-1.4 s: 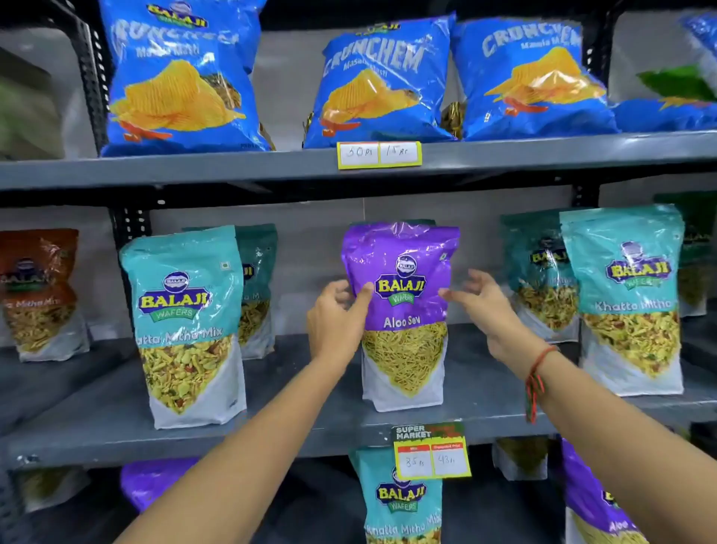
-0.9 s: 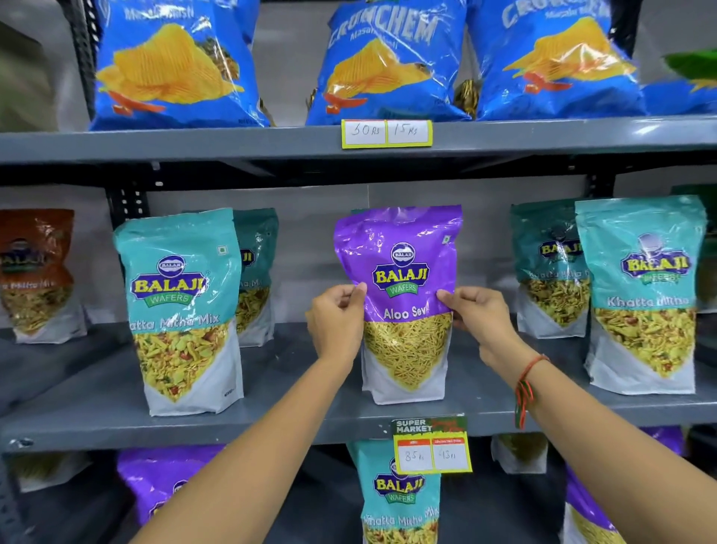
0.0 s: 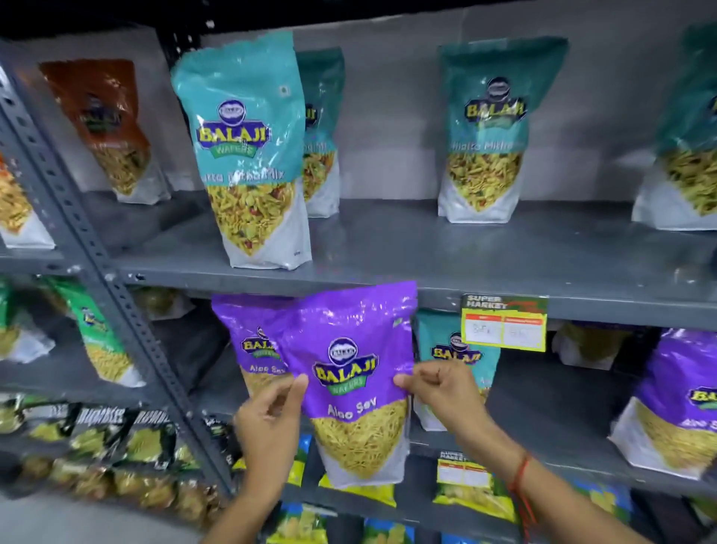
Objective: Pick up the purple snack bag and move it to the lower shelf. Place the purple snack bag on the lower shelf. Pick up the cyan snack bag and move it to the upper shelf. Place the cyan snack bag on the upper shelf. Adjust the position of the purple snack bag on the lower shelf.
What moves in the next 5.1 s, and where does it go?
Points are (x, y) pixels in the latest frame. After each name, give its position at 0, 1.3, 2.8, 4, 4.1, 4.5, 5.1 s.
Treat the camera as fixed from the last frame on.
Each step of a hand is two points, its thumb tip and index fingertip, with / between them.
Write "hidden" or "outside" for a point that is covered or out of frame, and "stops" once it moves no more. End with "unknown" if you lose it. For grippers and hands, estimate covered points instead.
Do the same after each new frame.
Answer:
purple Aloo Sev snack bag: (354, 387) (366, 353) stops
cyan Khatta Mitha snack bag: (457, 361) (456, 373) (464, 170) (494, 169) (503, 173) (506, 173) (514, 169)
left hand: (304, 382)/(310, 388) (432, 354)/(425, 367) (422, 130)/(421, 139) (478, 265)/(457, 235) (485, 266)/(464, 235) (487, 264)/(458, 223) (353, 315)/(337, 297)
right hand: (394, 379)/(414, 404) (486, 373)/(484, 382) (530, 148)/(527, 170) (505, 270)/(511, 218) (511, 272)/(516, 220) (517, 269)/(534, 211) (413, 344)/(426, 328)

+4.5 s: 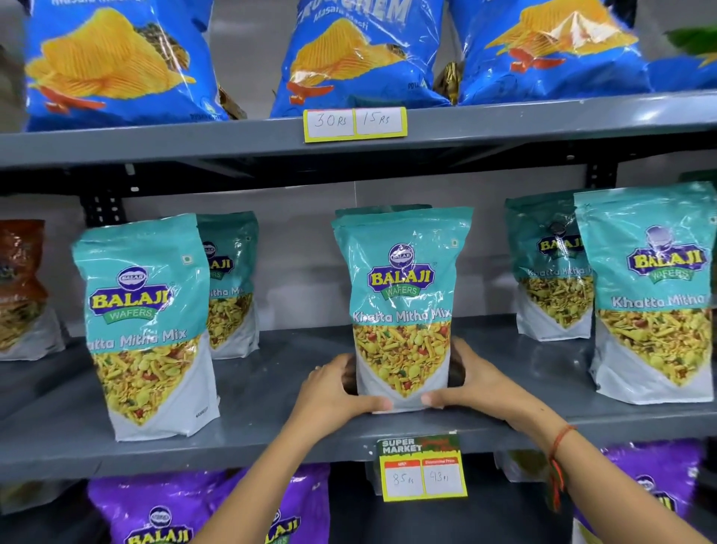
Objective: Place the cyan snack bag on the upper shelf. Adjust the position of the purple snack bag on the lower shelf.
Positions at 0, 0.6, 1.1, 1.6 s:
purple Aloo Sev snack bag: (289, 527) (289, 527) outside (341, 536)
left hand: (393, 406)/(366, 361) (259, 488)/(241, 466) outside outside
right hand: (422, 407)/(430, 343) (324, 520)/(337, 495) outside outside

